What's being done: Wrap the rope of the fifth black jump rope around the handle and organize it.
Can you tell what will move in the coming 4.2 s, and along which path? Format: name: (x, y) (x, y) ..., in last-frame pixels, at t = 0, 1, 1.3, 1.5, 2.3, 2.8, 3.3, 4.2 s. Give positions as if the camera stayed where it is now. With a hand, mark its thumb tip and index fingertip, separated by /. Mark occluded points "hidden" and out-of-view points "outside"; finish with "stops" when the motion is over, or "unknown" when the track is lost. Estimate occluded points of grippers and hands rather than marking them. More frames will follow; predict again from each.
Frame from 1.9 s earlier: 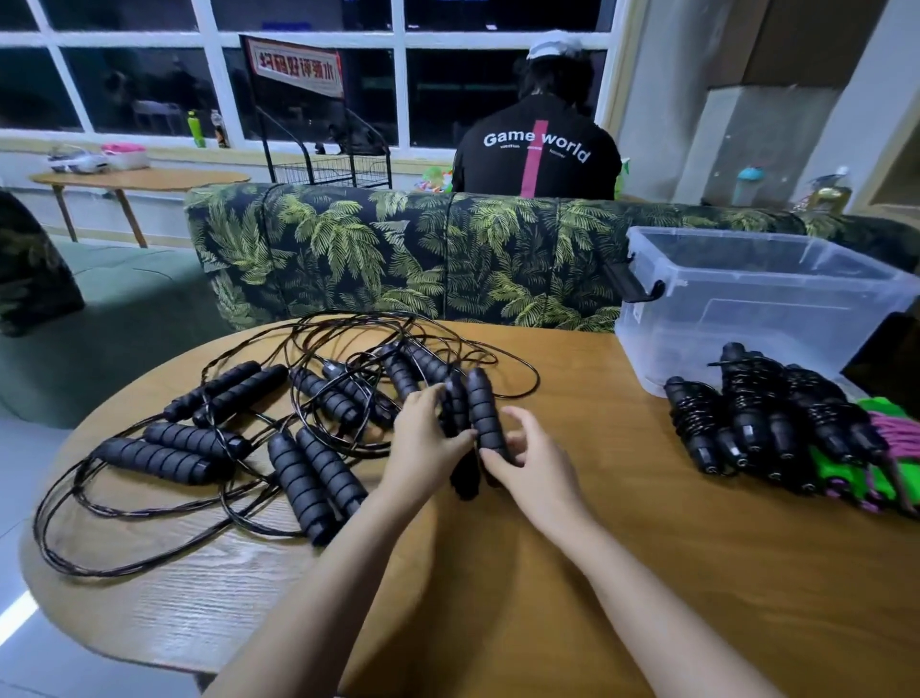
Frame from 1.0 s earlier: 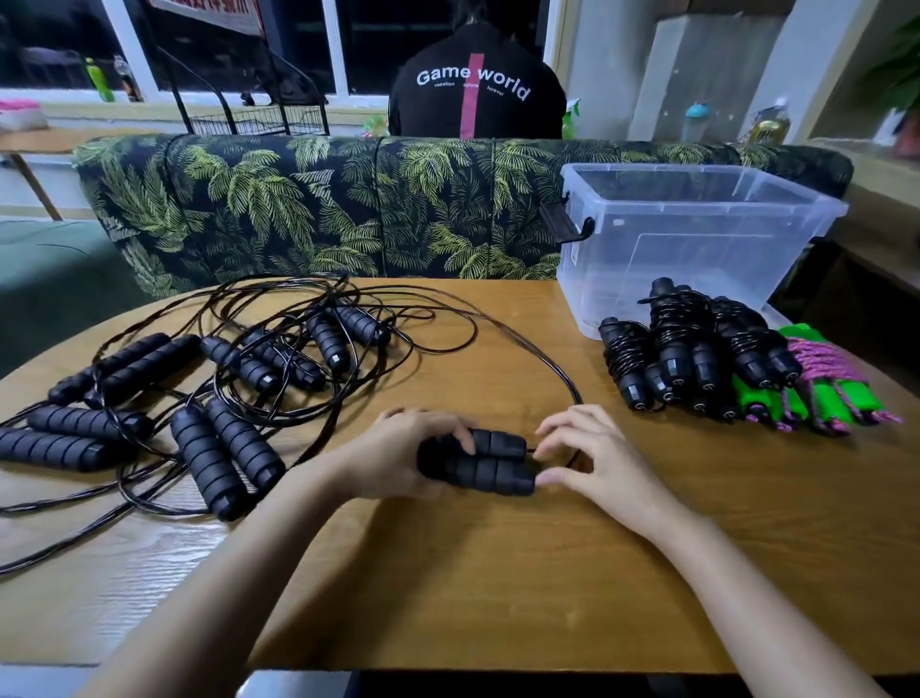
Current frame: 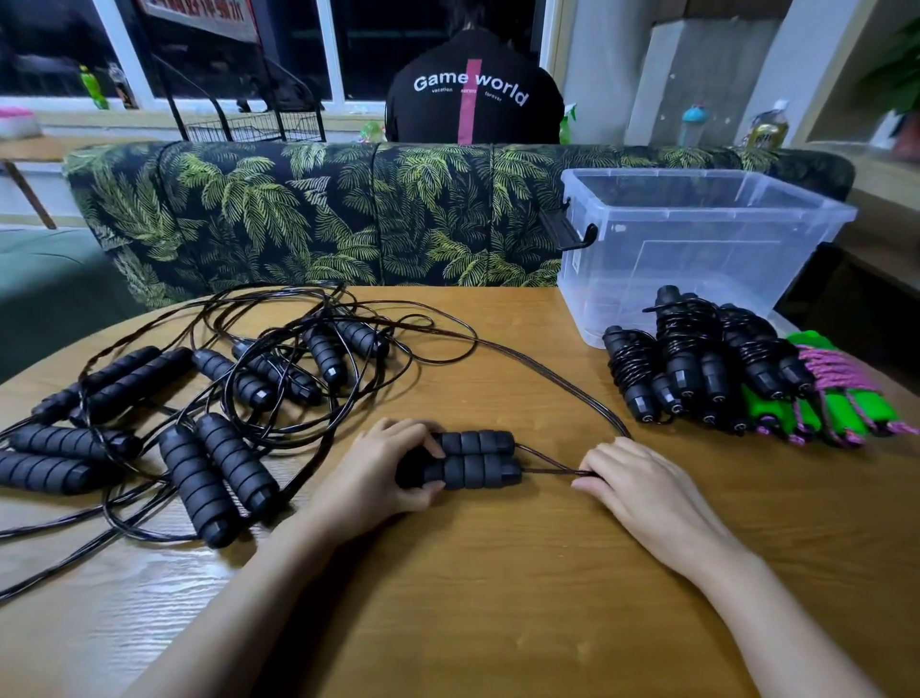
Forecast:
black jump rope with foam handles: (463, 459) (455, 423) (460, 423) (460, 422) (511, 482) (443, 404) (473, 401) (483, 420)
left hand: (444, 490)/(442, 457) (480, 454)/(452, 421) (451, 448)/(449, 414) (451, 445)/(445, 382) (490, 511)/(490, 415) (441, 439)/(411, 367) (469, 436)/(454, 373) (494, 451)/(480, 379)
right hand: (573, 479)/(586, 487) (430, 493)/(446, 501) (473, 493)/(480, 498) (526, 472)/(534, 481) (522, 376)/(540, 404) (477, 463)/(465, 481) (495, 452)/(483, 467) (535, 463)/(545, 466)

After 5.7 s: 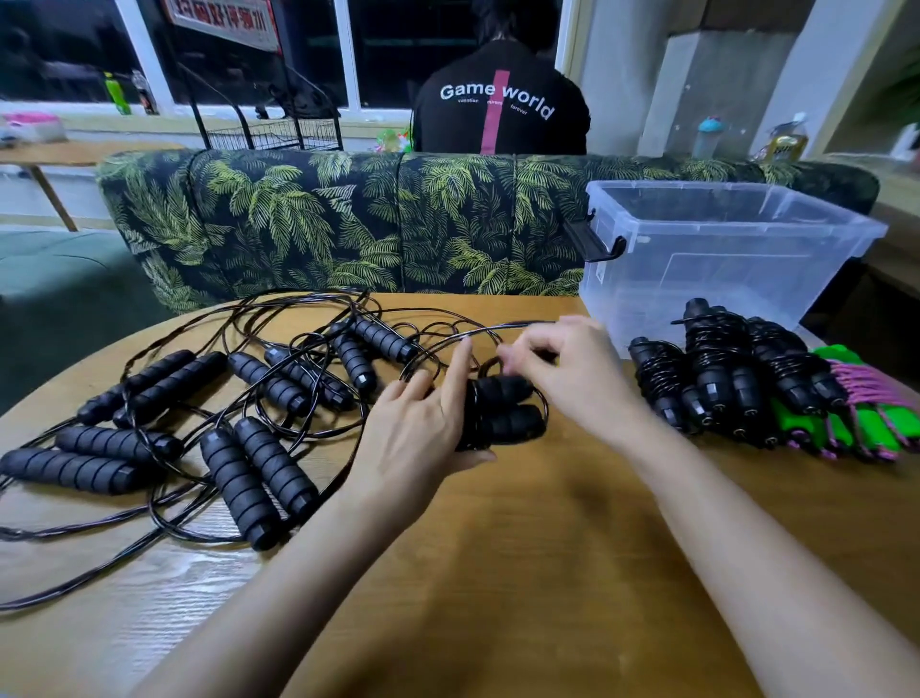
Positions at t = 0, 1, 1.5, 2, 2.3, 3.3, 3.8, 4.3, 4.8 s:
black jump rope with foam handles: (482, 412) (462, 373) (430, 366) (493, 434) (483, 404) (492, 392) (517, 353) (539, 347) (530, 378)
left hand: (490, 464)/(452, 340) (501, 402)/(453, 340) (450, 386)/(423, 341) (510, 479)/(500, 384) (493, 459)/(462, 377) (520, 398)/(492, 401) (532, 382)/(514, 366) (506, 370)/(498, 327) (516, 384)/(506, 355)
right hand: (493, 339)/(503, 374) (521, 454)/(521, 429) (551, 435)/(558, 468) (532, 357)/(553, 386) (497, 339)/(511, 378) (490, 434)/(529, 312) (519, 370)/(532, 328) (562, 348)/(541, 348) (552, 378)/(557, 335)

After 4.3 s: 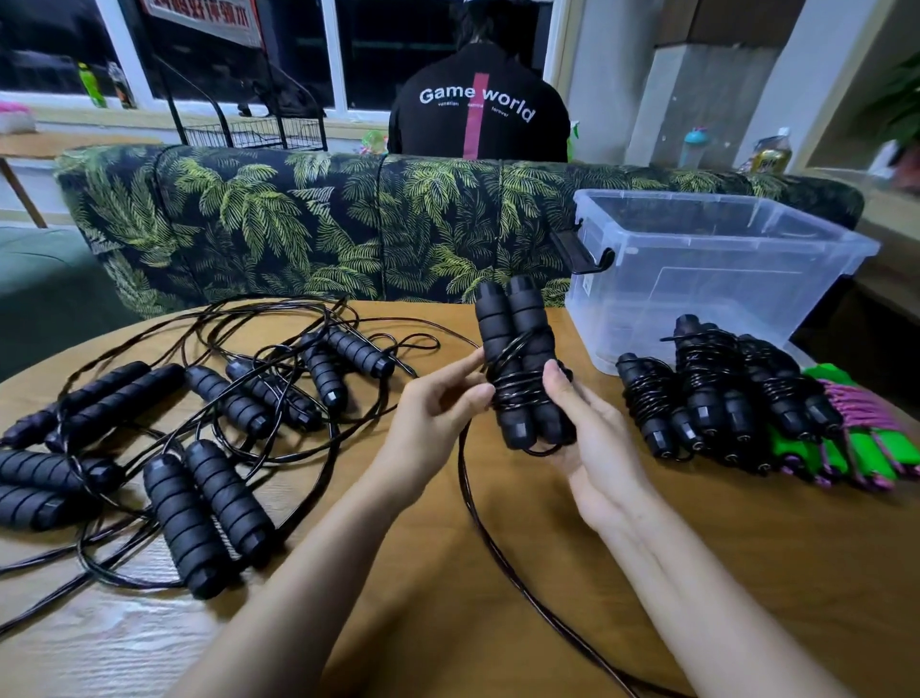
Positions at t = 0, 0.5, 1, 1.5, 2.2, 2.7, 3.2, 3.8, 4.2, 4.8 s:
black jump rope with foam handles: (522, 367) (512, 400) (525, 397) (505, 389) (508, 396) (507, 407) (508, 408) (506, 406) (517, 386) (501, 407)
left hand: (486, 392)/(478, 344) (497, 407)/(486, 375) (502, 431)/(500, 380) (483, 395)/(476, 361) (504, 399)/(476, 357) (497, 408)/(477, 367) (489, 408)/(478, 364) (497, 417)/(481, 363) (488, 409)/(479, 352) (492, 407)/(471, 358)
right hand: (546, 370)/(524, 368) (535, 400)/(541, 353) (496, 442)/(537, 363) (485, 422)/(518, 353) (517, 418)/(521, 358) (526, 425)/(527, 371) (529, 425)/(528, 368) (468, 463)/(520, 365) (494, 442)/(542, 353) (500, 454)/(519, 372)

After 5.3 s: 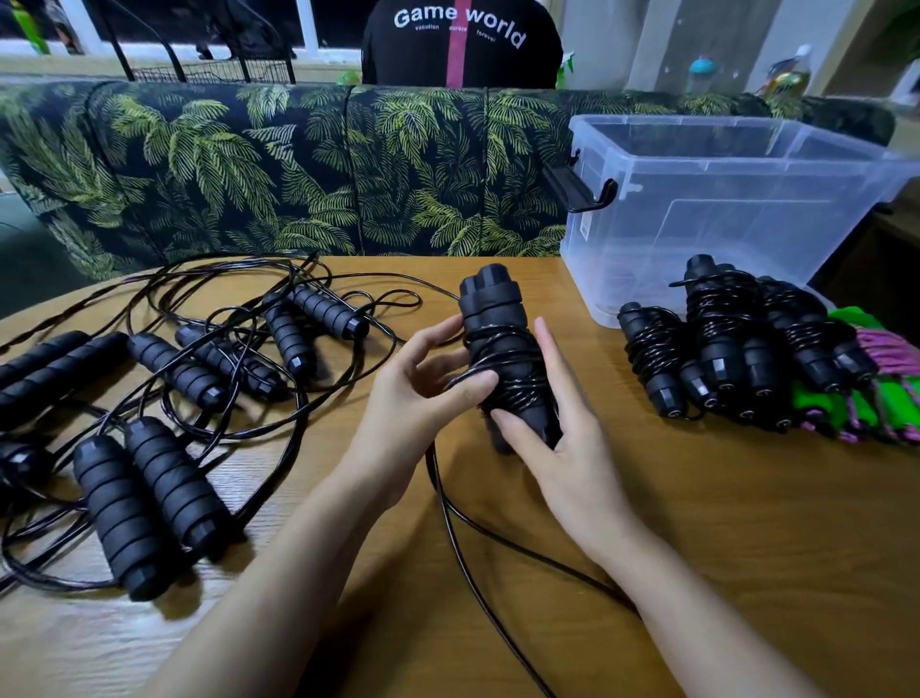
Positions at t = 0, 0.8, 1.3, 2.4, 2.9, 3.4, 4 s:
black jump rope with foam handles: (507, 358) (506, 367) (509, 373) (543, 357) (516, 360) (495, 374) (498, 383)
left hand: (490, 381)/(470, 320) (482, 379)/(464, 316) (504, 403)/(479, 324) (494, 398)/(499, 348) (470, 378)/(462, 330) (484, 372)/(462, 318) (486, 372)/(457, 330)
right hand: (493, 410)/(538, 318) (517, 395)/(534, 324) (479, 426)/(537, 318) (517, 403)/(566, 312) (495, 416)/(529, 317) (517, 392)/(521, 326) (489, 407)/(536, 321)

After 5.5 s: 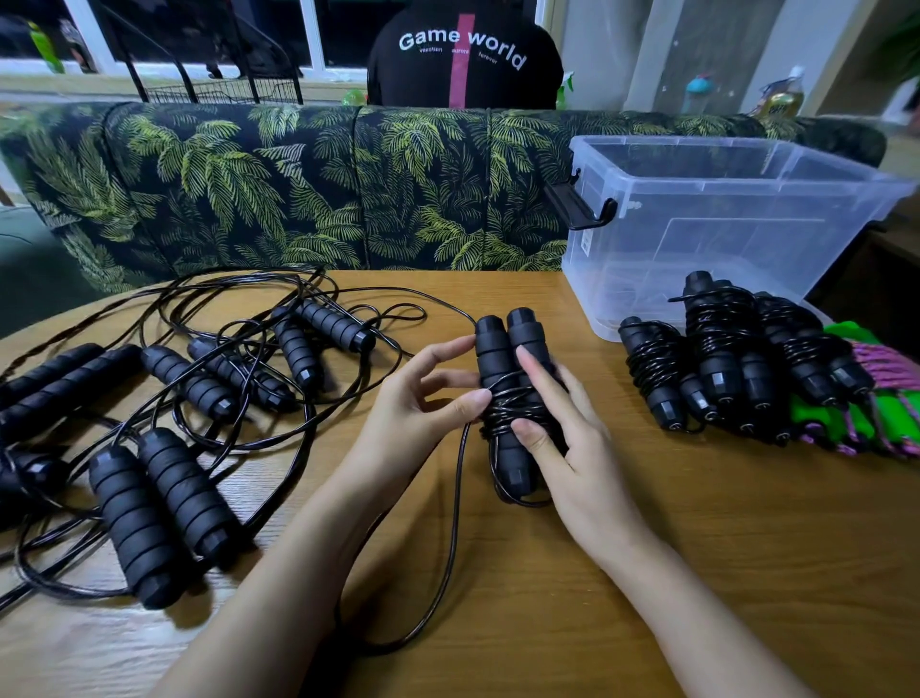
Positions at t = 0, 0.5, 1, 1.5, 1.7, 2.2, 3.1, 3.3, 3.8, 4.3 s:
black jump rope with foam handles: (515, 402) (512, 397) (521, 393) (498, 391) (496, 389) (500, 390) (548, 375) (544, 389) (521, 392) (506, 397)
left hand: (487, 397)/(478, 342) (504, 415)/(479, 341) (500, 415)/(490, 342) (499, 403)/(475, 336) (497, 406)/(480, 341) (502, 409)/(475, 340) (471, 428)/(484, 361) (485, 392)/(482, 350) (475, 389)/(492, 360) (477, 383)/(468, 358)
right hand: (511, 411)/(519, 349) (487, 448)/(514, 352) (495, 447)/(524, 350) (493, 444)/(513, 354) (494, 438)/(512, 352) (477, 441)/(520, 342) (526, 414)/(560, 333) (522, 413)/(561, 330) (523, 416)/(543, 338) (525, 405)/(530, 346)

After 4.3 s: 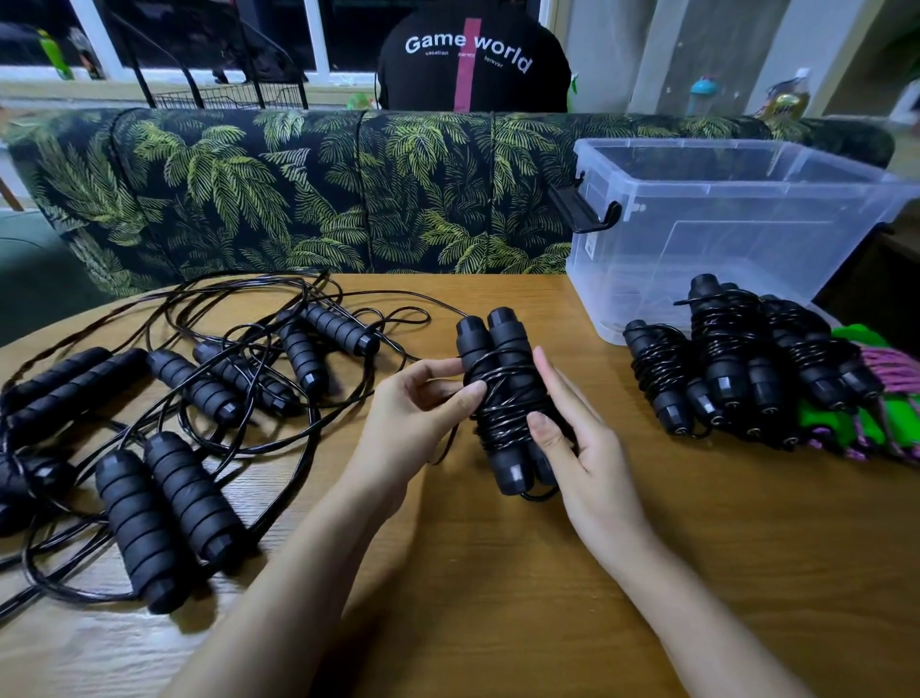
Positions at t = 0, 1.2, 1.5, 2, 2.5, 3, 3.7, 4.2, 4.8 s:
black jump rope with foam handles: (510, 402) (532, 390) (523, 397) (509, 414) (520, 416) (516, 416) (524, 409) (495, 424) (484, 437)
left hand: (482, 387)/(472, 362) (490, 385)/(493, 352) (491, 390)/(475, 337) (498, 394)/(478, 343) (493, 390)/(476, 336) (464, 358)/(457, 391) (493, 369)/(469, 414) (459, 346)/(436, 391) (446, 349)/(462, 381)
right hand: (529, 409)/(534, 350) (507, 432)/(554, 342) (500, 442)/(534, 344) (479, 448)/(519, 351) (511, 428)/(531, 346) (519, 433)/(532, 354) (483, 459)/(516, 362) (469, 472)/(490, 393) (465, 491)/(479, 392)

